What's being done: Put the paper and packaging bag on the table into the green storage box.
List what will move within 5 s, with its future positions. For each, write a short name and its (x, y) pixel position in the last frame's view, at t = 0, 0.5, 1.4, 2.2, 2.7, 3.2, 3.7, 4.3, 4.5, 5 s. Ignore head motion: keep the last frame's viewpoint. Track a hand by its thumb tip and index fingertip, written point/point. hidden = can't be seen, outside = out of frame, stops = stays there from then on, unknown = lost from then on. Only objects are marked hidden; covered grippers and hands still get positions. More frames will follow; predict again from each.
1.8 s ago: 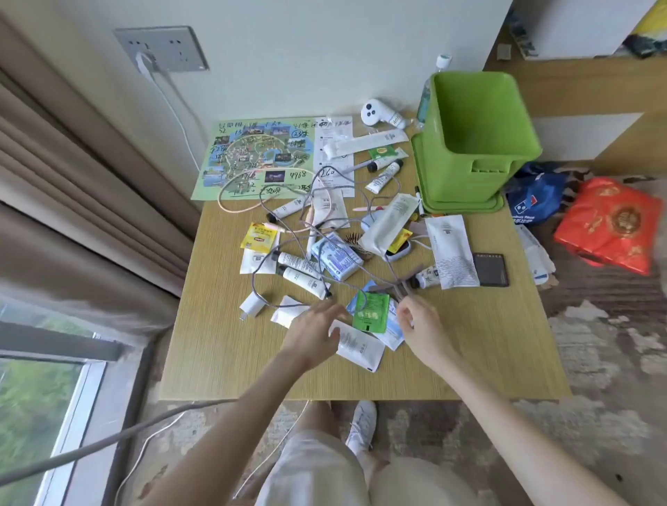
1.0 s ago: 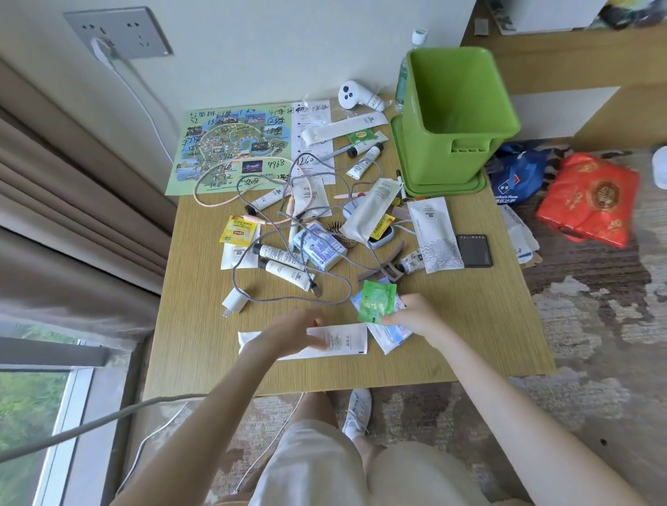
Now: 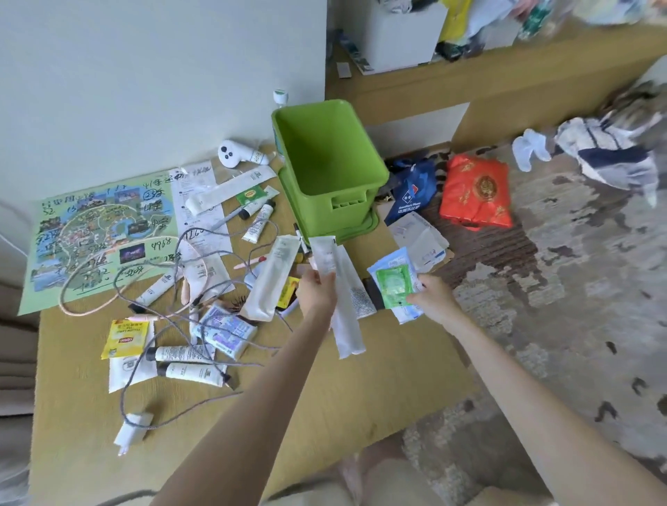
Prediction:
long white paper packet: (337, 295) (343, 305) (281, 162) (315, 175) (312, 184) stops
green sachet and blue packet: (395, 285) (382, 275) (337, 109) (348, 173) hidden hidden hidden hidden hidden hidden
white patterned pouch: (355, 284) (357, 279) (313, 138) (333, 150) (333, 182) stops
long white toiletry packet: (271, 276) (271, 276) (271, 276) (271, 276) (271, 276) (271, 276) (275, 261) (256, 275) (271, 259) (284, 268)
floral hand cream tube: (333, 316) (333, 316) (333, 316) (333, 316) (333, 316) (333, 316) (332, 317) (331, 307) (349, 283) (383, 286)
left hand: (330, 271)/(328, 283) (339, 278)/(343, 287) (284, 114)/(280, 134) (308, 130)/(301, 131) (298, 144)/(298, 140) (290, 268)/(270, 258) (274, 283)/(261, 265) (272, 304)/(259, 305) (288, 293)/(266, 294) (300, 294)/(265, 279)
right hand: (411, 302)/(416, 302) (395, 284)/(402, 279) (351, 124)/(352, 115) (370, 160)/(367, 126) (358, 160)/(352, 126) (355, 228)/(344, 216) (347, 318)/(342, 299) (347, 315)/(333, 301) (358, 292)/(344, 271) (390, 306)/(370, 274)

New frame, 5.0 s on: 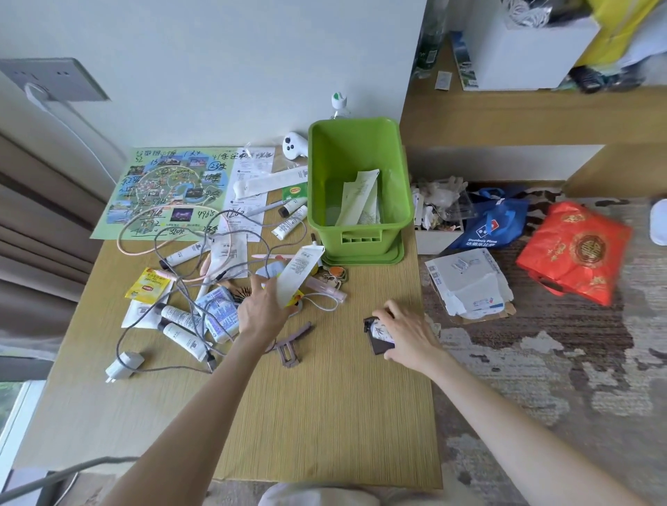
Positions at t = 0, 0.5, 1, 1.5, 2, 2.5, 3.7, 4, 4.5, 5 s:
long white toiletry packet: (295, 274) (278, 261) (226, 181) (240, 132) (243, 137) (292, 109) (361, 199) stops
yellow tea sachet: (295, 297) (272, 295) (251, 231) (271, 176) (272, 177) (315, 153) (333, 201) (337, 210) stops
floral hand cream tube: (384, 331) (360, 300) (340, 192) (351, 203) (344, 207) (330, 187) stops
flat black case: (381, 338) (352, 302) (328, 187) (346, 210) (344, 223) (338, 223) stops
gray data cable: (191, 300) (191, 300) (191, 300) (191, 300) (191, 300) (191, 300) (191, 300) (191, 300) (234, 286) (218, 260)
left hand: (296, 307)/(272, 280) (266, 289)/(254, 301) (232, 226)/(223, 237) (257, 173)/(250, 181) (259, 172)/(254, 180) (298, 143)/(296, 152) (367, 176)/(348, 172) (295, 165)/(301, 165) (264, 289)/(260, 286) (216, 263)/(213, 257)
right hand: (383, 354)/(375, 311) (345, 323)/(359, 284) (317, 211)/(336, 170) (344, 226)/(353, 192) (335, 223)/(343, 204) (370, 157)/(364, 143) (397, 185)/(407, 161) (387, 189)/(393, 162) (319, 287)/(307, 280) (278, 288)/(263, 272)

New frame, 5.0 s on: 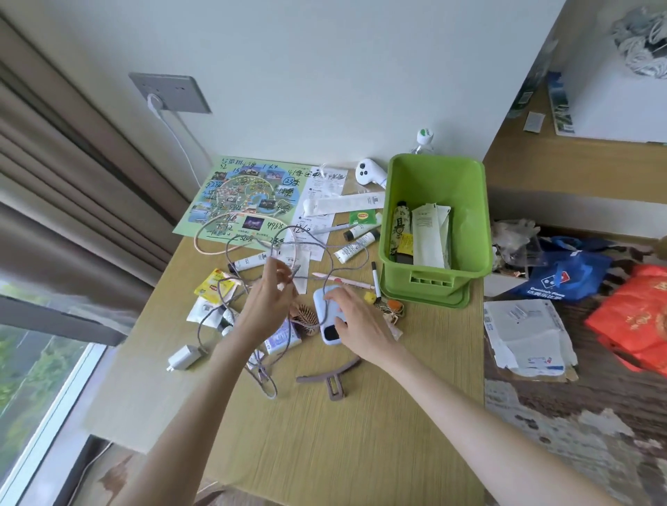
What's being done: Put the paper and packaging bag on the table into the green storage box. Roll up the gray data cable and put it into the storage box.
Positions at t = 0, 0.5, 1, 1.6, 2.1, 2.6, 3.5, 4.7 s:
gray data cable: (281, 273) (245, 249) (217, 180) (270, 226) (280, 231) (260, 265) (248, 234) outside
left hand: (287, 283)/(286, 276) (224, 263)/(224, 264) (144, 213)/(166, 226) (219, 231)/(226, 245) (238, 230)/(247, 238) (263, 281)/(251, 282) (237, 243)/(245, 238) outside
right hand: (339, 316)/(327, 297) (263, 249)/(258, 267) (264, 153)/(250, 175) (329, 247)/(320, 242) (326, 242)/(317, 256) (322, 255)/(330, 244) (264, 244)/(259, 244) outside/(143, 55)

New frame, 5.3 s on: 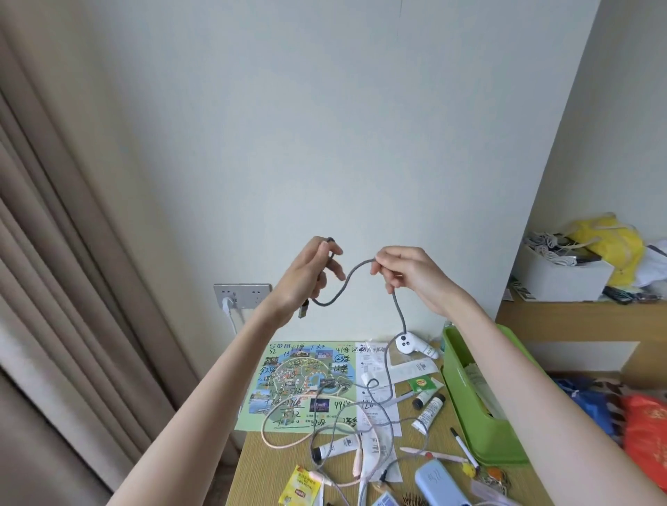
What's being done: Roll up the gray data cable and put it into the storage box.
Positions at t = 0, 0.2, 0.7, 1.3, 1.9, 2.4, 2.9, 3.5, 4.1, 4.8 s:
gray data cable: (344, 285) (348, 275) (333, 257) (334, 270) (291, 273) (344, 307) (335, 281) (331, 277) (312, 284) (346, 312)
left hand: (328, 242)/(339, 256) (365, 271)/(359, 273) (329, 241)/(348, 255) (335, 245)/(359, 247) (286, 249)/(303, 255) (356, 291)/(366, 305) (328, 271)/(347, 271) (328, 271)/(337, 274) (313, 269)/(320, 276) (347, 305)/(357, 318)
right hand: (377, 257)/(374, 274) (361, 246)/(358, 263) (369, 259)/(366, 285) (342, 278)/(347, 308) (365, 287)/(364, 301) (359, 268)/(365, 282) (363, 281)/(364, 302) (351, 296)/(360, 321) (363, 277)/(369, 291) (347, 300)/(350, 290)

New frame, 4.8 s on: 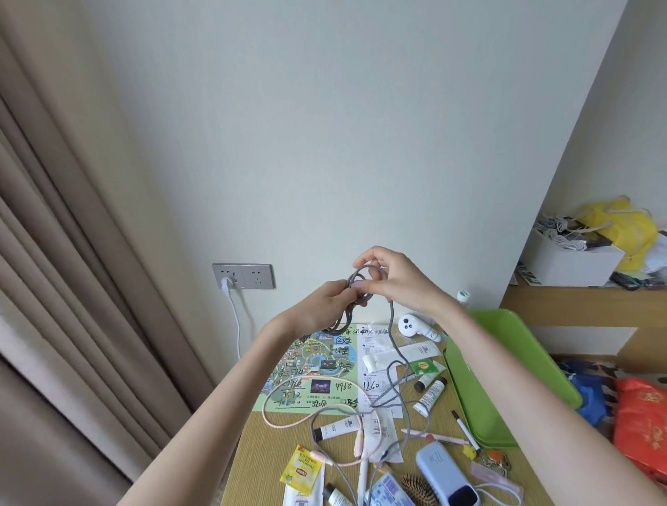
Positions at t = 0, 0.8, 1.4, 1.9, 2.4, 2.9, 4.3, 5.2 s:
gray data cable: (352, 295) (355, 309) (347, 281) (340, 291) (303, 282) (346, 311) (345, 293) (334, 291)
left hand: (354, 288)/(364, 302) (353, 306)/(356, 323) (338, 278)/(360, 276) (338, 286)/(358, 286) (298, 277)/(311, 275) (344, 296)/(363, 311) (345, 281)/(362, 296) (338, 285)/(341, 295)
right hand: (354, 283)/(357, 272) (366, 289)/(370, 300) (348, 293)/(353, 318) (348, 309)/(352, 333) (368, 310)/(368, 319) (349, 282)/(354, 284) (356, 306)/(356, 322) (372, 314)/(373, 316)

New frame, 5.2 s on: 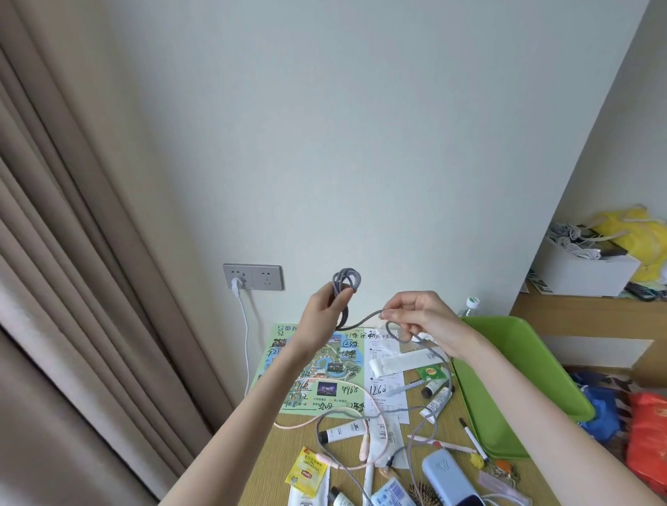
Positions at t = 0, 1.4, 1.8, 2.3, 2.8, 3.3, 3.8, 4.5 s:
gray data cable: (344, 293) (347, 281) (366, 280) (352, 268) (326, 232) (291, 161) (292, 234) (331, 262)
left hand: (348, 288)/(351, 298) (341, 273)/(364, 275) (364, 273)/(385, 277) (351, 259)/(369, 272) (324, 218)/(343, 226) (288, 135)/(308, 139) (298, 222)/(308, 244) (338, 252)/(353, 266)
right hand: (382, 317)/(383, 319) (389, 275)/(392, 297) (371, 285)/(378, 307) (368, 307)/(366, 298) (378, 263)/(375, 280) (344, 203)/(338, 204) (326, 220)/(320, 212) (366, 229)/(360, 257)

